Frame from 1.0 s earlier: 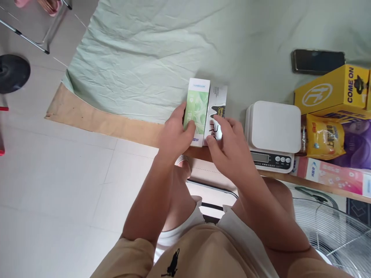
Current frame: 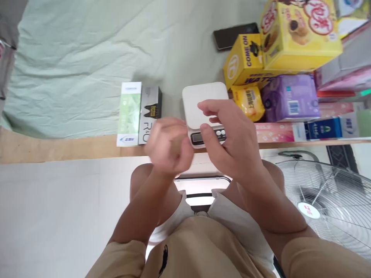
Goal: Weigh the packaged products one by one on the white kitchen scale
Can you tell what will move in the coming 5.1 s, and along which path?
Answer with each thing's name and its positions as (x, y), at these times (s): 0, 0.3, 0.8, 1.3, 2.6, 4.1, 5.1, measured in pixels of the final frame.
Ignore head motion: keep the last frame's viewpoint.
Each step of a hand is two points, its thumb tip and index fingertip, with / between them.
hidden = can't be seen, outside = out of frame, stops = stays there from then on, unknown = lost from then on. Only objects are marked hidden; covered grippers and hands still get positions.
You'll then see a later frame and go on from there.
pink toothpaste box: (278, 132) (265, 133) (269, 131) (280, 155) (207, 106) (165, 110) (165, 116)
left hand: (185, 136)/(193, 132) (263, 144)/(264, 137) (266, 137)/(272, 126) (269, 154)/(278, 147) (180, 114)/(182, 95) (141, 128)/(128, 112) (125, 127)/(113, 112)
right hand: (204, 125)/(193, 108) (283, 137)/(269, 130) (331, 135)/(321, 126) (334, 138)/(322, 120) (217, 113)/(226, 91) (156, 132)/(159, 112) (158, 152)/(155, 129)

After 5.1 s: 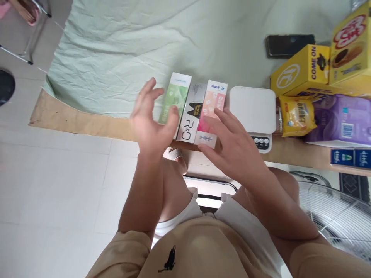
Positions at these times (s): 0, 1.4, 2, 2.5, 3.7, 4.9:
light green toothpaste box: hidden (362, 77) (257, 104) (267, 103) (231, 83) (177, 96)
left hand: (180, 112)/(168, 94) (293, 140)/(294, 105) (248, 137)/(258, 118) (272, 128)/(261, 111) (238, 106)/(237, 77) unknown
right hand: (202, 144)/(201, 120) outside (265, 114)/(259, 93) (316, 99)/(305, 83) (243, 106)/(230, 78) (161, 142)/(165, 103)

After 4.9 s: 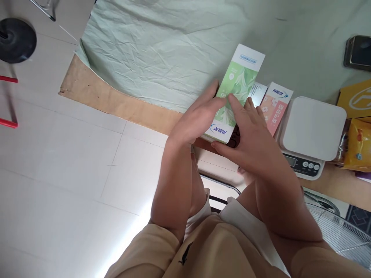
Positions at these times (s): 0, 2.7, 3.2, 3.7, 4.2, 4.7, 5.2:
light green toothpaste box: (235, 93) (214, 93) stops
blue Yunnan Baiyao toothpaste box: hidden outside outside outside (339, 124) (332, 125) (323, 123)
right hand: (206, 144)/(220, 99) outside unknown

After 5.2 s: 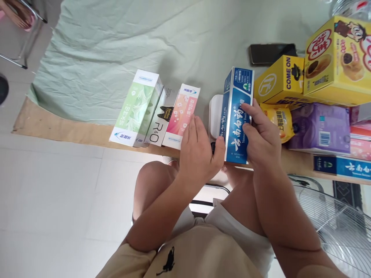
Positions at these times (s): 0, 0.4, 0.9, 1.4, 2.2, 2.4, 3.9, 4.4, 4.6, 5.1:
black and silver R&O toothpaste box: (163, 117) (163, 117) (163, 117) (163, 117) (163, 117) (163, 117) (163, 117) (163, 117) (163, 117) (154, 112)
pink toothpaste box: (181, 117) (181, 117) (181, 117) (181, 117) (181, 117) (181, 117) (181, 117) (172, 115) (171, 118) (168, 109)
light green toothpaste box: (136, 108) (136, 108) (136, 108) (136, 108) (126, 106) (121, 107) (116, 111) stops
blue Yunnan Baiyao toothpaste box: (238, 115) (237, 116) (240, 115) (204, 112) (194, 118) (195, 116) (188, 113) stops
left hand: (222, 137)/(202, 116) (219, 138)/(205, 111) (237, 147)/(234, 117) unknown
right hand: (242, 125)/(239, 106) (250, 124)/(249, 104) (241, 138)/(239, 118) (200, 147)/(200, 122) (188, 139)/(195, 118) (187, 138)/(194, 119) (177, 143)/(177, 128) (165, 147)/(160, 129) (164, 149)/(159, 132) (150, 144)/(146, 125)

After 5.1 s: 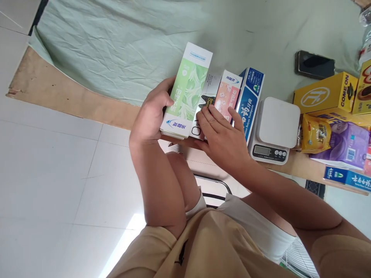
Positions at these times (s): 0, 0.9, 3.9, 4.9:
black and silver R&O toothpaste box: (208, 100) (204, 111) stops
pink toothpaste box: (225, 100) (225, 108) stops
blue Yunnan Baiyao toothpaste box: (352, 179) (352, 179) outside (294, 116)
left hand: (175, 102)/(188, 85) (175, 101)/(186, 87) (314, 193)/(313, 195) (286, 161)/(297, 149)
right hand: (196, 135)/(193, 113) (202, 144)/(198, 124) unknown

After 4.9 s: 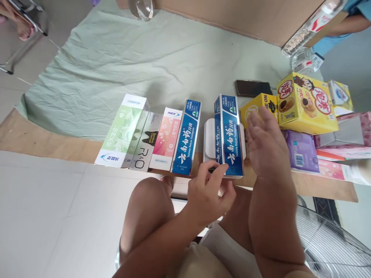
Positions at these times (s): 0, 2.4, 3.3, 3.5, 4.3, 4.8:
blue Yunnan Baiyao toothpaste box: (228, 136) (148, 133) stops
purple soft pack: (297, 152) (297, 152) (360, 178) (318, 147) (235, 133) (241, 127)
right hand: (248, 129)/(256, 108) (306, 183)/(321, 174) (348, 202)/(353, 192) (307, 189)/(315, 166) (237, 152)/(244, 135) (247, 145)/(264, 121)

